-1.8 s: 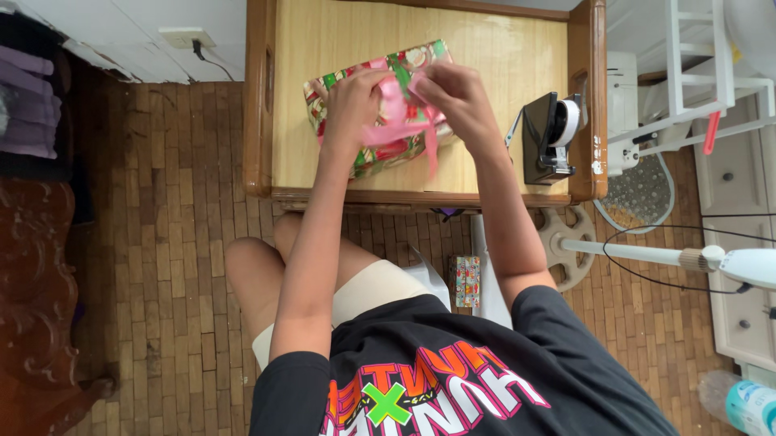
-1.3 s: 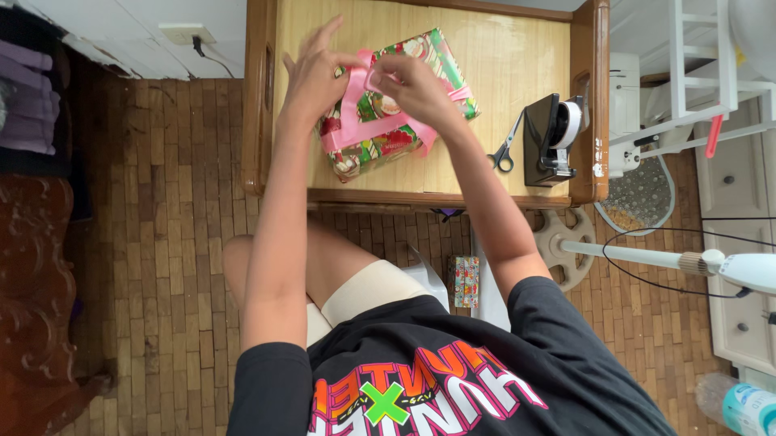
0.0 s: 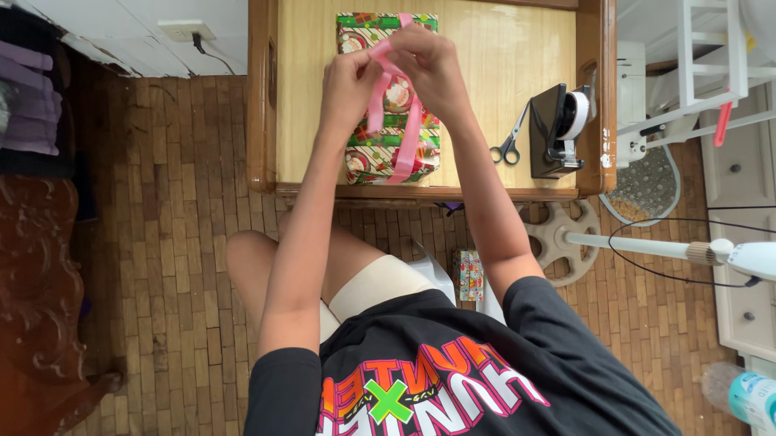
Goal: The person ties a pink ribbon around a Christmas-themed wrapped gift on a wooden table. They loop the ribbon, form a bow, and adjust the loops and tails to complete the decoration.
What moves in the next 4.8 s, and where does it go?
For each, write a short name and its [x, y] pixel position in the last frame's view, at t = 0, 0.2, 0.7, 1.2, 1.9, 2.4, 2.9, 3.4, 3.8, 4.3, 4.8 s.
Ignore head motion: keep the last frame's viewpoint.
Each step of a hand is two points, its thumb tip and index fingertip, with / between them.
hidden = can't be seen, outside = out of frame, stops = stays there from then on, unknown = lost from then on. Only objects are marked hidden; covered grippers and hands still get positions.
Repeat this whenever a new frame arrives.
Christmas-wrapped gift box: [390, 97] [390, 97] [390, 97] [391, 103] [394, 114] [384, 119] [388, 116] [390, 117] [388, 114] stops
pink ribbon: [398, 91] [393, 94] [393, 115] [426, 108] [404, 111] [400, 111] [396, 102] [400, 95] [395, 64] [414, 207] [421, 205]
left hand: [384, 56]/[383, 67] [387, 77]/[376, 66] [379, 92]/[382, 83] [411, 127]/[415, 113] [398, 132]/[399, 112] [414, 165]/[410, 129] [396, 166]/[417, 128] [388, 158]/[417, 127] [377, 151]/[411, 116] [380, 148]/[408, 115] [384, 149]/[410, 116]
right hand: [389, 55]/[383, 48] [373, 60]/[358, 49] [386, 177]/[407, 143] [464, 130]/[455, 90] [406, 158]/[411, 152] [429, 179]/[429, 179] [407, 190]/[412, 180] [417, 196]/[418, 193] [417, 210]/[419, 208] [434, 222]/[436, 219] [446, 206]/[448, 206]

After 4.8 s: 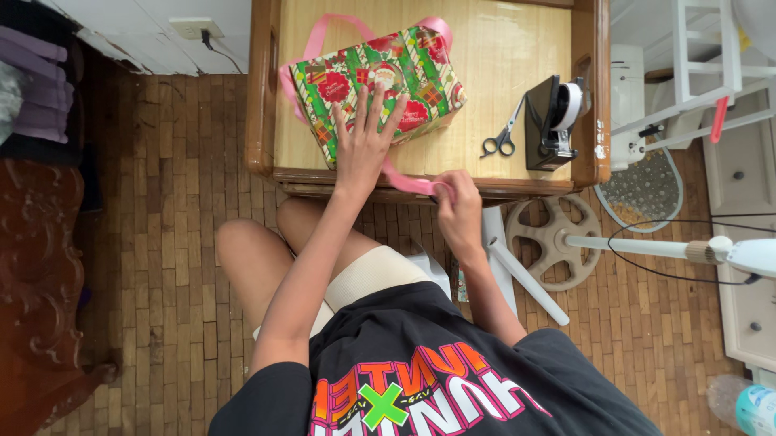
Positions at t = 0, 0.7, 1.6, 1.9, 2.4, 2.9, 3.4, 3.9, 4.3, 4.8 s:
Christmas-wrapped gift box: [377, 92] [377, 92] [379, 93] [382, 102] [380, 109] [380, 113] [380, 102] [384, 94] [386, 95] [411, 77]
pink ribbon: [412, 184] [413, 181] [424, 158] [424, 158] [399, 33] [395, 40] [399, 28] [337, 31] [328, 46] [353, 75]
left hand: [378, 130]/[403, 96] [379, 131]/[404, 96] [319, 100]/[324, 77] [293, 85]/[295, 68] [310, 58]/[318, 52] [335, 60]/[334, 68] [335, 45]/[331, 47] [339, 65]/[334, 61] [336, 62]/[328, 56] [369, 114]/[354, 104]
right hand: [436, 183]/[438, 183] [441, 184]/[443, 187] [487, 121]/[480, 93] [446, 23]/[452, 9] [432, 30]/[431, 23] [419, 38]/[420, 24] [340, 45]/[323, 34] [397, 64]/[397, 52] [413, 155]/[414, 149] [398, 81]/[402, 61]

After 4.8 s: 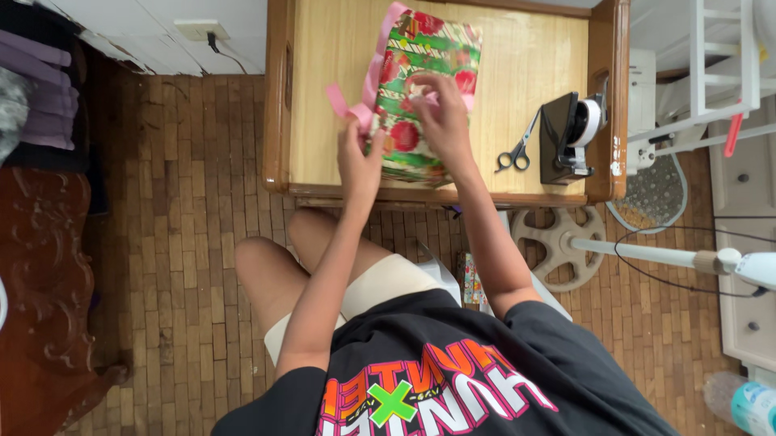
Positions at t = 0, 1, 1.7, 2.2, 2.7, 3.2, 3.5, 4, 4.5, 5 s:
pink ribbon: [367, 97] [360, 132] [367, 153] [380, 183] [372, 142] [362, 130] [359, 122] [392, 162] [386, 158] [368, 152]
left hand: [381, 132]/[366, 121] [360, 176]/[355, 157] [389, 196]/[366, 172] [388, 199]/[365, 171] [379, 183]/[361, 148] [387, 180]/[367, 143] [386, 162]/[388, 138] [375, 154]/[375, 137] [377, 162]/[374, 138] [351, 132]/[353, 125]
right hand: [412, 101]/[416, 81] [397, 175]/[381, 130] [398, 180]/[382, 141] [401, 176]/[387, 138] [400, 184]/[386, 147] [396, 184]/[390, 147] [400, 183]/[401, 155] [404, 164]/[408, 158] [409, 157]/[416, 157] [409, 159]/[417, 156]

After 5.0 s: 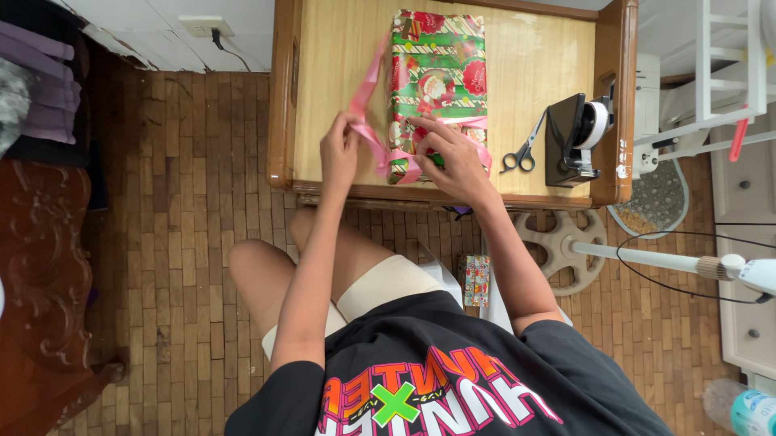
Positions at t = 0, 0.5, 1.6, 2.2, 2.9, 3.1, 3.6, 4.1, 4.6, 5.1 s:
Christmas-wrapped gift box: [438, 96] [439, 97] [439, 97] [439, 97] [432, 99] [429, 100] [434, 102] [434, 105] [446, 75] [444, 70]
pink ribbon: [378, 148] [377, 150] [381, 171] [375, 170] [360, 126] [360, 126] [376, 182] [365, 171] [376, 159] [400, 165]
left hand: [359, 127]/[361, 121] [387, 167]/[378, 140] [386, 132]/[388, 121] [381, 122]/[376, 106] [404, 141]/[388, 110] [399, 141]/[383, 118] [362, 185]/[355, 173] [332, 171]/[326, 159] [381, 189]/[388, 176] [399, 174]/[404, 158]
right hand: [417, 156]/[426, 153] [420, 157]/[426, 154] [440, 148]/[436, 140] [498, 137]/[503, 118] [468, 121]/[467, 118] [472, 112]/[464, 103] [446, 161]/[484, 117] [447, 184]/[466, 138] [479, 132]/[497, 100] [467, 128]/[487, 93]

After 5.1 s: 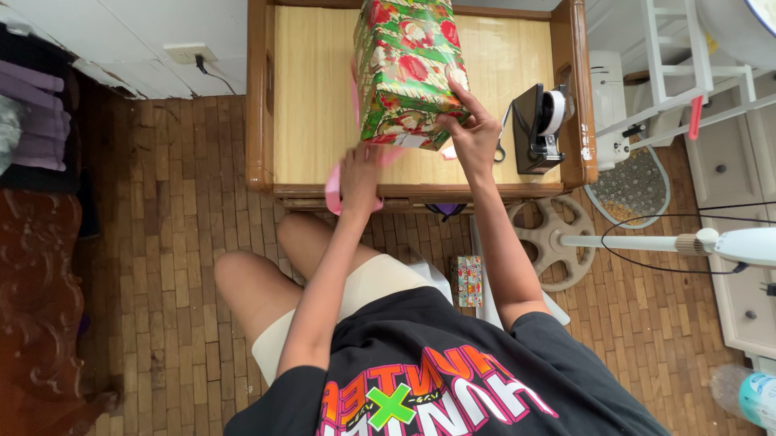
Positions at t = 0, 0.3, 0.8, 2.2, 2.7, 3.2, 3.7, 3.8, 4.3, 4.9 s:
Christmas-wrapped gift box: [411, 68] [413, 73] [402, 68] [402, 68] [402, 68] [402, 68] [406, 88] [407, 95] [413, 101] [413, 101]
pink ribbon: [378, 160] [420, 213] [410, 200] [398, 53] outside outside [322, 131] [320, 133] [309, 146] [464, 168]
left hand: [380, 171]/[383, 155] [398, 228]/[413, 226] [389, 172]/[410, 163] [348, 77]/[348, 73] [343, 9]/[340, 11] outside [348, 57]/[346, 58] [349, 62]/[350, 62] [350, 76]/[349, 84] [368, 107]/[366, 105]
right hand: [437, 119]/[451, 84] [433, 128]/[445, 91] [416, 157]/[402, 147] [453, 61]/[453, 67] [448, 2]/[449, 9] [433, 19]/[434, 19] [432, 56]/[434, 58] [433, 60]/[437, 62] [447, 74]/[450, 80] [469, 102]/[468, 99]

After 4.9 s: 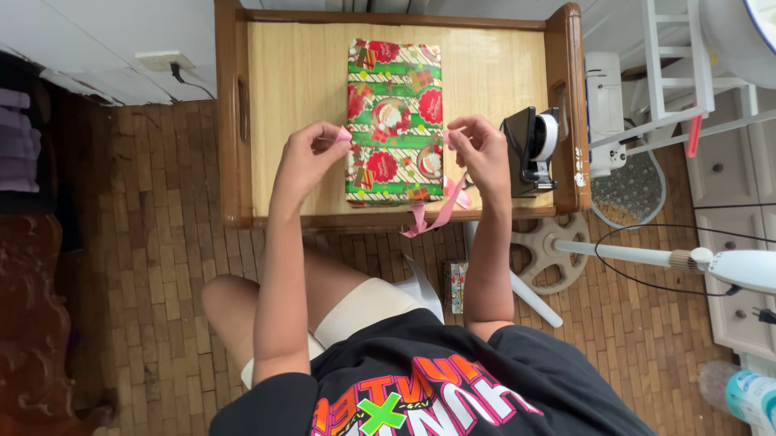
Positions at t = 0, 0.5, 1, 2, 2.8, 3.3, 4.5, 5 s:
pink ribbon: [446, 206] [449, 210] [433, 223] [409, 131] [393, 135] [407, 150] [398, 145] [399, 143]
left hand: [347, 142]/[346, 139] [329, 165]/[326, 170] [381, 128]/[388, 112] [379, 124]/[384, 107] [380, 117]/[385, 113] [401, 145]/[394, 110] [362, 126]/[374, 114] [359, 111]/[370, 106]
right hand: [451, 133]/[450, 128] [451, 143]/[452, 136] [431, 136]/[433, 130] [410, 129]/[410, 124] [386, 135]/[384, 129] [383, 131]/[384, 118] [414, 116]/[414, 117] [446, 132]/[442, 119]

